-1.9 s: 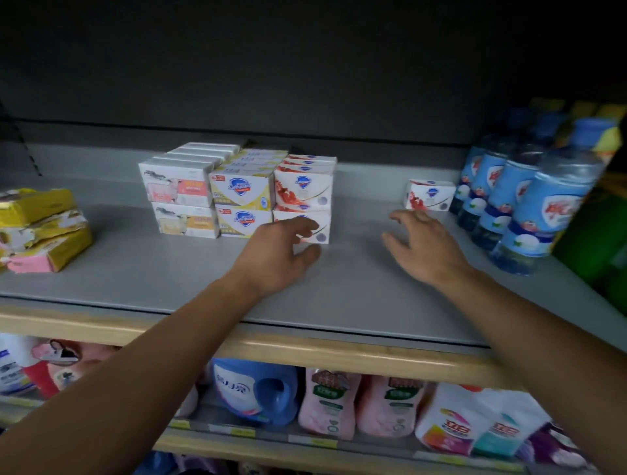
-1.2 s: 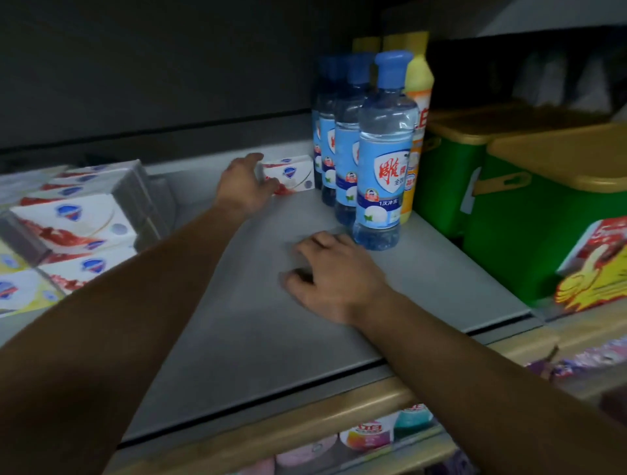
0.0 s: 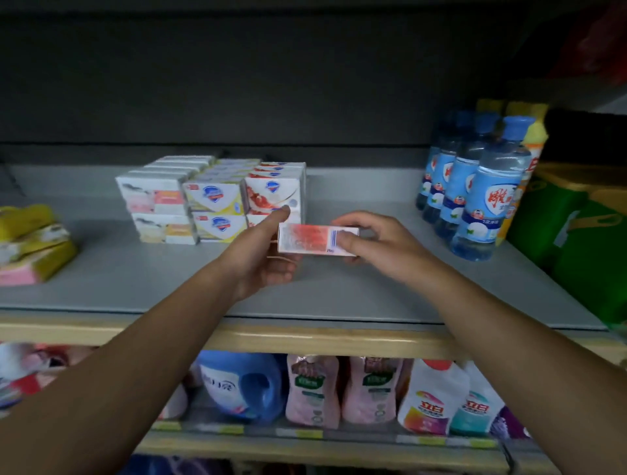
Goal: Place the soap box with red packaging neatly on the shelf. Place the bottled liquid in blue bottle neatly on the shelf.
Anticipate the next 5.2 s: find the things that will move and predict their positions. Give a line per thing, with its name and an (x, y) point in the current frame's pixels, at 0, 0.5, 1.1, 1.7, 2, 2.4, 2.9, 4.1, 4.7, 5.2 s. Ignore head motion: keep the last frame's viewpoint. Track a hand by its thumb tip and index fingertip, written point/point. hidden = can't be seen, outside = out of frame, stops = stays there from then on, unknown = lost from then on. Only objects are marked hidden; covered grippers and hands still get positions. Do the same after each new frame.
white and red soap box: (317, 240) (284, 256) (288, 260) (278, 196) (271, 198) stops
blue dish soap bottle: (493, 194) (493, 194) (493, 194) (493, 194) (493, 194) (493, 194) (493, 194) (379, 211) (369, 213) (374, 205)
left hand: (290, 209)/(300, 240) (250, 226)/(261, 257) (264, 268)/(267, 245) (252, 278)/(242, 259) (248, 276)/(244, 259) (252, 276)/(244, 260) (341, 273)/(336, 251) (378, 249)/(386, 242) (360, 228)/(380, 241) (368, 233)/(381, 240)
right hand: (335, 234)/(329, 227) (299, 241)/(297, 245) (313, 273)/(310, 244) (305, 188)/(298, 169) (287, 198)/(286, 178) (282, 198)/(286, 174) (405, 204)/(423, 177) (377, 149)/(387, 164) (374, 162)/(377, 176) (367, 151)/(385, 155)

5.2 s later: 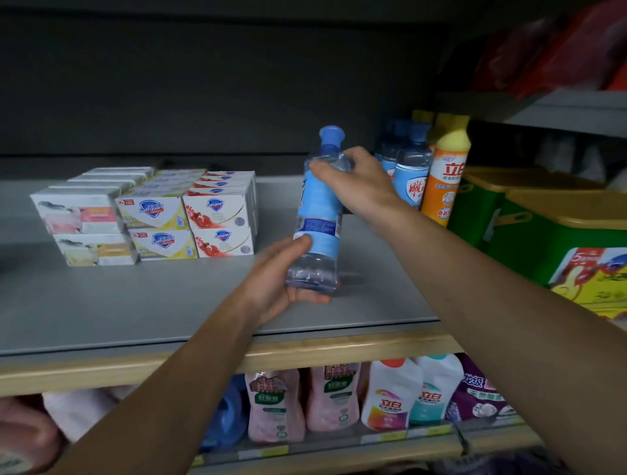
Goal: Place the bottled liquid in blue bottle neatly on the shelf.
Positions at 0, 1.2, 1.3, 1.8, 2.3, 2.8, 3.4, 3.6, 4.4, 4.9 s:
blue dish soap bottle: (320, 213) (300, 191) (295, 185) (270, 169) stops
blue dish soap bottle: (411, 178) (411, 178) (411, 178) (411, 178) (411, 178) (411, 178) (407, 187) (403, 188) (345, 209) (306, 245)
left hand: (315, 241)/(329, 247) (257, 276)/(239, 281) (256, 276)/(240, 279) (257, 277)/(245, 275) (256, 277)/(244, 277) (306, 272)/(301, 251) (416, 180)/(398, 163) (424, 171)/(405, 148) (342, 163)/(337, 159) (299, 186)/(289, 208)
right hand: (308, 160)/(328, 164) (294, 225)/(309, 204) (289, 216)/(304, 197) (265, 194)/(280, 180) (278, 218)/(292, 206) (392, 276)/(402, 262) (399, 275)/(406, 263) (403, 276)/(407, 264) (369, 241)/(357, 240) (316, 243)/(311, 265)

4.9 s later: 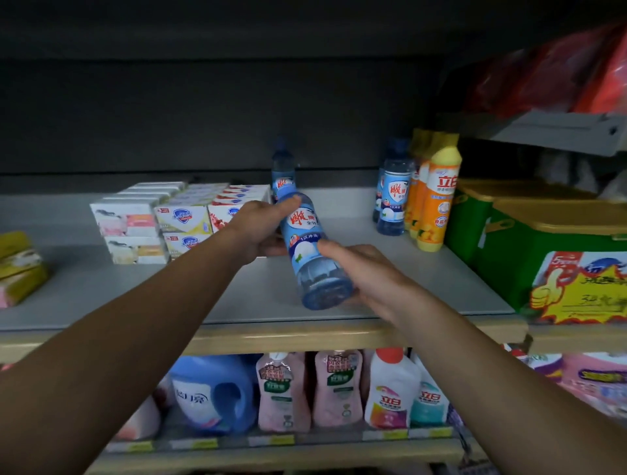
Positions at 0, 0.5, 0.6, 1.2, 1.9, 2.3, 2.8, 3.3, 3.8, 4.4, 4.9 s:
blue dish soap bottle: (308, 247) (293, 233) (289, 229) (304, 228) (310, 224) (301, 207) (284, 190) stops
left hand: (302, 197)/(295, 216) (284, 190)/(292, 195) (270, 185)/(290, 194) (292, 204)/(291, 203) (279, 224)/(283, 219) (244, 277)/(231, 284) (240, 274)/(239, 271) (242, 274)/(242, 264) (269, 259)/(266, 247) (391, 202)/(377, 192) (407, 201)/(388, 193)
right hand: (313, 244)/(311, 263) (316, 261)/(316, 242) (310, 272)/(306, 262) (316, 277)/(334, 232) (306, 270)/(316, 243) (296, 246)/(309, 227) (281, 222)/(291, 210) (277, 223)/(292, 210) (346, 260)/(355, 247) (403, 274)/(415, 266) (405, 271)/(413, 262)

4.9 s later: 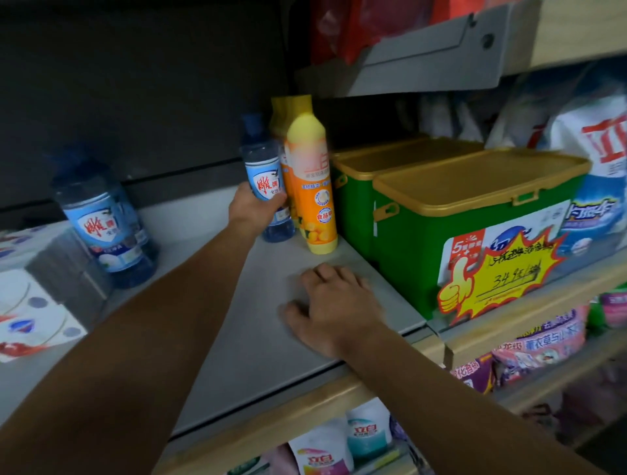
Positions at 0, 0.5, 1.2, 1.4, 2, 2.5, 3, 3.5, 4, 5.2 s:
blue dish soap bottle: (265, 181) (241, 197) (67, 358) (48, 368) outside outside (15, 326) (50, 331) (80, 277) (78, 242)
left hand: (284, 193)/(261, 187) (260, 214)/(240, 203) (61, 297)/(88, 314) (48, 304)/(74, 325) outside outside outside (16, 317)/(66, 269) (19, 407)/(22, 379) (33, 405)/(40, 369)
right hand: (288, 298)/(303, 276) (288, 302)/(302, 281) (41, 346)/(86, 354) (36, 357)/(68, 370) (42, 424)/(29, 344) outside (101, 401)/(131, 323) (94, 400)/(114, 330) (102, 338)/(126, 292) (109, 291)/(152, 256)

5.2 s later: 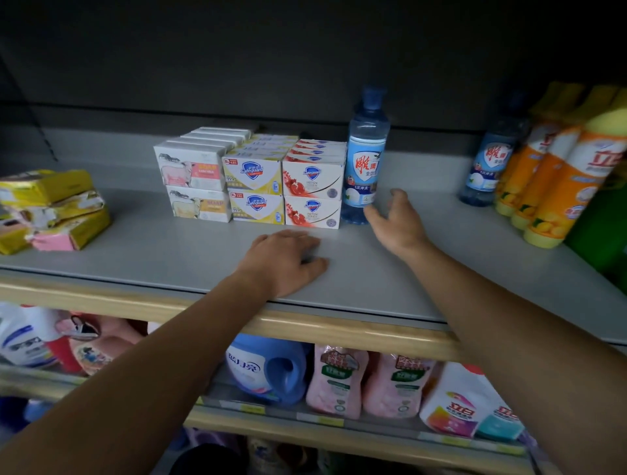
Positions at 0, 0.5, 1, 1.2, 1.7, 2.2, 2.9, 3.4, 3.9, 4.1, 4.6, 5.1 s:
blue dish soap bottle: (494, 155) (494, 155) (494, 155) (494, 155) (491, 155) (467, 190) (438, 263) (414, 247) (423, 198) (416, 213) (403, 204) (404, 201)
left hand: (326, 258)/(316, 239) (426, 234)/(422, 217) (486, 187)/(463, 178) (497, 181)/(469, 166) (495, 183)/(473, 174) (467, 232)/(458, 217) (467, 241)/(458, 253) (386, 249)/(424, 257) (430, 247)/(406, 220) (404, 228)/(416, 230) (374, 219)/(398, 227) (332, 273)/(313, 262)
right hand: (365, 206)/(391, 192) (505, 270)/(513, 258) (500, 265)/(510, 259) (503, 265)/(509, 255) (503, 266)/(510, 257) (503, 258)/(510, 244) (439, 187)/(429, 213) (476, 190)/(428, 184) (414, 129)/(448, 141) (450, 101)/(439, 135) (417, 147)/(422, 131) (394, 176)/(429, 132)

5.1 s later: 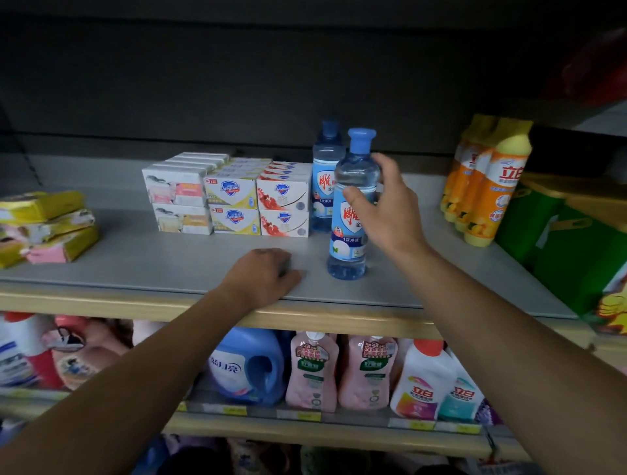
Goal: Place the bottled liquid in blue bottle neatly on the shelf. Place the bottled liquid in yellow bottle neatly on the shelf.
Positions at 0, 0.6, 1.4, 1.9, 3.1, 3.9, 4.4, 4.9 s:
blue dish soap bottle: (353, 208) (333, 194) (325, 187) (329, 179) stops
yellow and orange dish soap bottle: (498, 186) (498, 186) (498, 186) (498, 186) (501, 184) (430, 235) (411, 211) (404, 214)
left hand: (301, 272)/(286, 265) (300, 270)/(288, 268) (300, 270)/(288, 264) (348, 258)/(345, 239) (522, 170)/(505, 143) (429, 186)/(404, 203) (418, 166)/(400, 184) (388, 152)/(416, 162)
right hand: (345, 188)/(370, 154) (330, 230)/(345, 217) (324, 234)/(335, 219) (426, 259)/(435, 246) (473, 277)/(479, 270) (449, 212)/(425, 234) (418, 259)/(447, 209) (409, 263)/(396, 239)

